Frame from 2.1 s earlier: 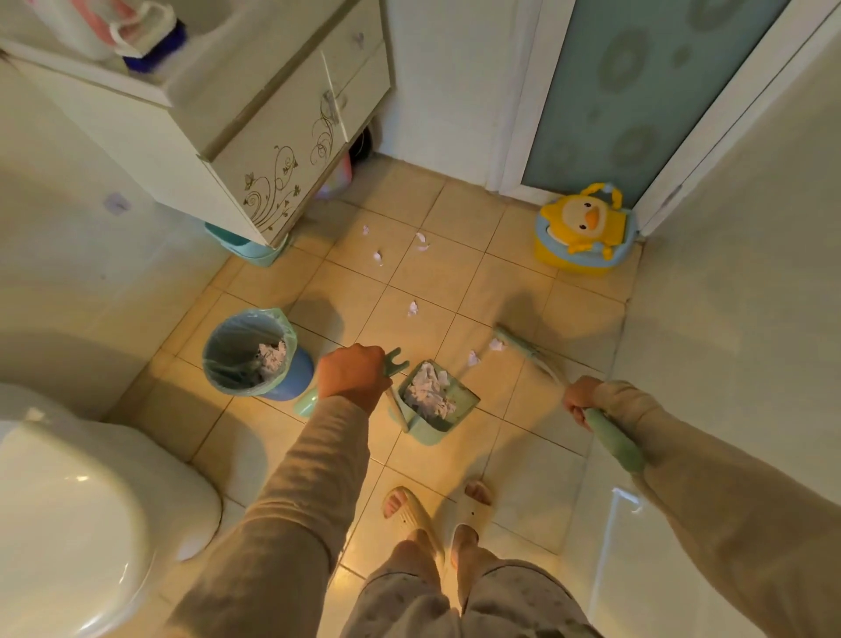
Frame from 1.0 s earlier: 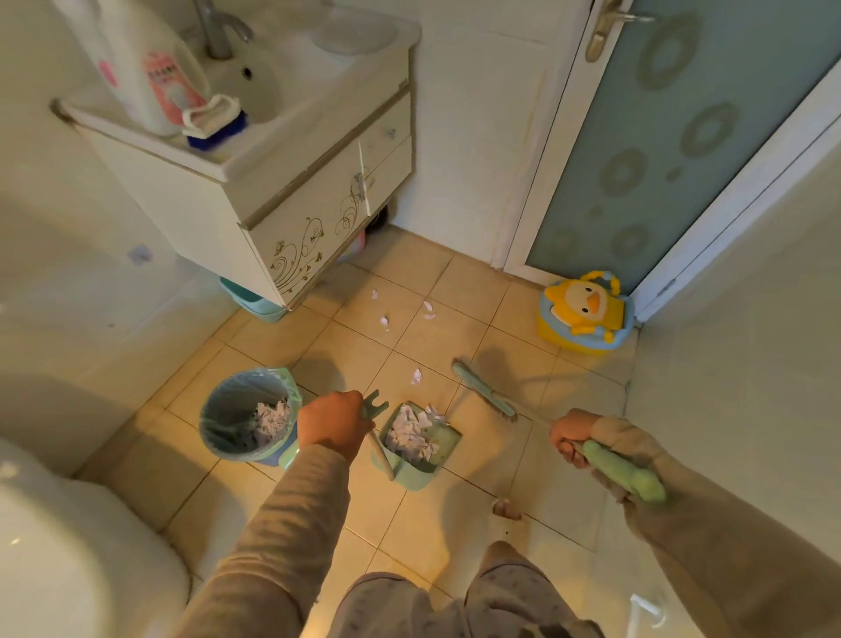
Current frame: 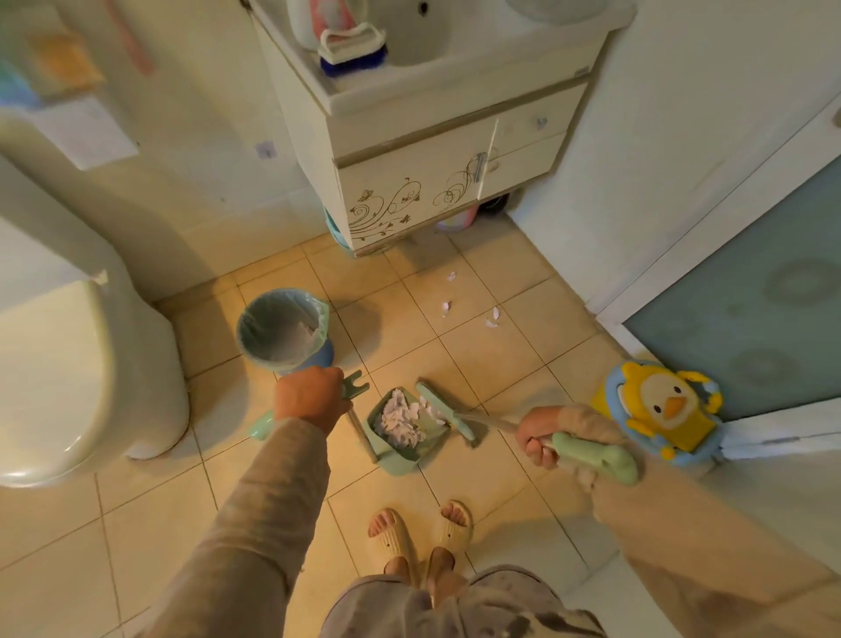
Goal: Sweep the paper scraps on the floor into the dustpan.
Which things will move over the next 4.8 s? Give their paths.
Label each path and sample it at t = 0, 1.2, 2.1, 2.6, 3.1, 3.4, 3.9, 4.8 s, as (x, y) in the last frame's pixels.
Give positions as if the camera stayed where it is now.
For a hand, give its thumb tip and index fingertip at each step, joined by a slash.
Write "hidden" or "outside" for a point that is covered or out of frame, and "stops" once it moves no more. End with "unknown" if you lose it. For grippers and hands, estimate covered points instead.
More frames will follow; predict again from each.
green broom with metal shaft: (494, 422) (575, 312) (598, 293) (569, 269) (544, 248) (553, 304) (568, 306) (535, 264)
green long-handled dustpan: (399, 438) (487, 342) (514, 319) (508, 309) (491, 305) (490, 314) (478, 332) (496, 370)
pile of white paper scraps: (401, 418) (491, 328) (516, 307) (507, 297) (489, 292) (487, 304) (475, 320) (485, 359)
left hand: (348, 394)/(333, 383) (445, 319)/(426, 314) (473, 293)/(455, 289) (461, 295)/(442, 295) (450, 292)/(433, 293) (448, 293)/(436, 294) (442, 321)/(425, 321) (475, 417)/(461, 423)
right hand: (530, 447)/(530, 441) (592, 343)/(594, 338) (633, 300)/(639, 292) unknown

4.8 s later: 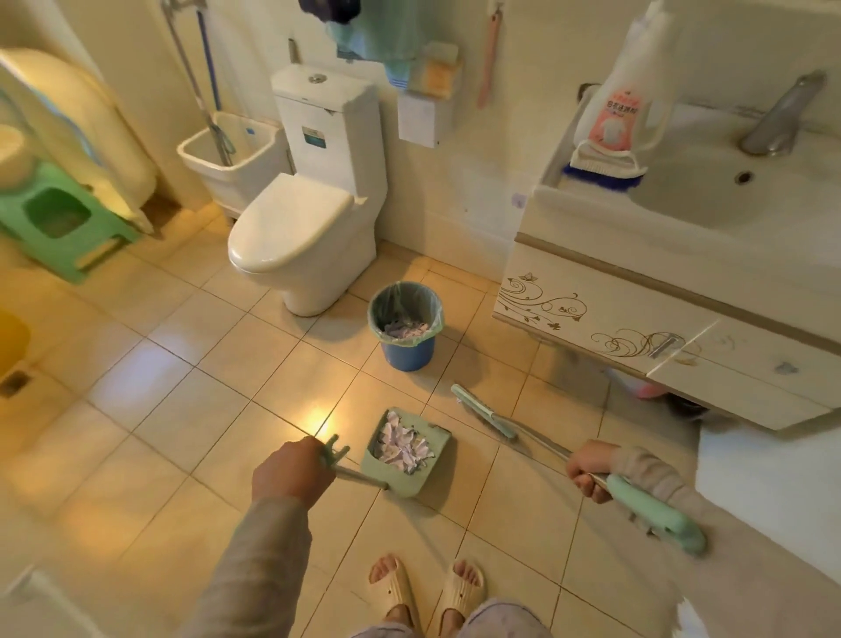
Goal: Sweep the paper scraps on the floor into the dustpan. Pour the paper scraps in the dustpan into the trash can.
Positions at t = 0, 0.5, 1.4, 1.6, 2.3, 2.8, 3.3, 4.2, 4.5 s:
green broom with metal shaft: (548, 443) (483, 455) (476, 469) stops
green long-handled dustpan: (397, 460) (289, 395) (348, 297) (362, 296) (372, 304) (370, 309) (360, 301) stops
pile of white paper scraps: (401, 443) (286, 378) (367, 290) (385, 299) (380, 326) (378, 331) (370, 327) (384, 345) (384, 345)
left hand: (335, 460)/(328, 453) (216, 447)/(207, 454) (311, 366)/(312, 346) (329, 367)/(329, 348) (313, 409)/(343, 391) (320, 465)/(354, 443) (301, 417)/(331, 406) (309, 476)/(336, 458) (303, 440)/(335, 423)
right hand: (582, 481)/(580, 479) (512, 483)/(508, 487) (489, 493)/(491, 506) (491, 492)/(495, 502) (498, 491)/(498, 499) (501, 499)/(499, 508) stops

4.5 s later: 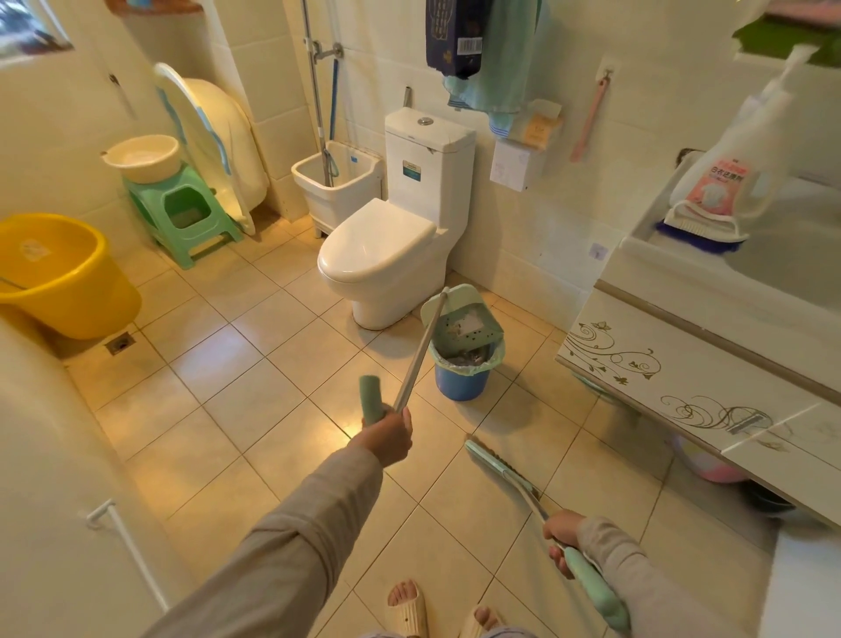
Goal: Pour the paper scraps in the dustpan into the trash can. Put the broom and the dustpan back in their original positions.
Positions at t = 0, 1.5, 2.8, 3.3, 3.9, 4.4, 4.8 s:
green broom with metal shaft: (534, 504) (520, 492) (287, 310) (248, 257) (232, 218) (239, 178) (242, 166)
green long-handled dustpan: (451, 320) (350, 500) (178, 355) (159, 293) (153, 221) (178, 183) (195, 159)
left hand: (378, 430)/(407, 422) (271, 608)/(263, 616) (128, 396)/(125, 407) (120, 320)/(117, 328) (121, 232)/(119, 238) (150, 190)/(148, 193) (173, 157)/(172, 159)
right hand: (554, 543)/(549, 553) (545, 528)/(541, 527) (306, 314)/(302, 315) (266, 262)/(262, 259) (249, 227)/(240, 218) (252, 187)/(245, 179) (249, 175)/(243, 168)

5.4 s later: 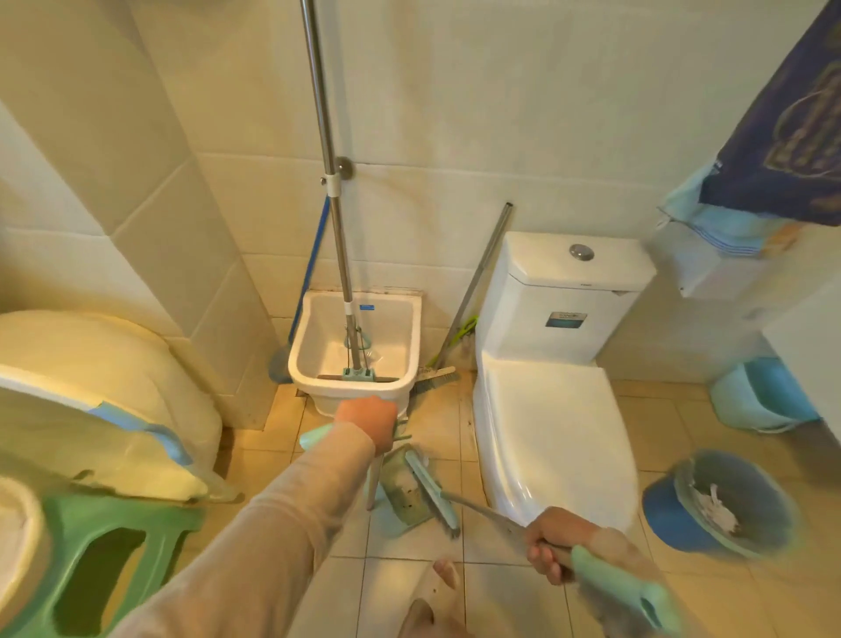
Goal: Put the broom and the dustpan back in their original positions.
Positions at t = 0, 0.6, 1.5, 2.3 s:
green broom with metal shaft: (497, 518) (482, 427) (472, 306) (486, 268)
green long-handled dustpan: (401, 492) (438, 401) (443, 326) (455, 297)
left hand: (385, 433)/(379, 424) (443, 336)/(448, 333) (469, 273)/(483, 281) (469, 225)/(472, 228)
right hand: (537, 554)/(532, 551) (505, 433)/(505, 432) (502, 281)/(498, 274) (507, 240)/(501, 229)

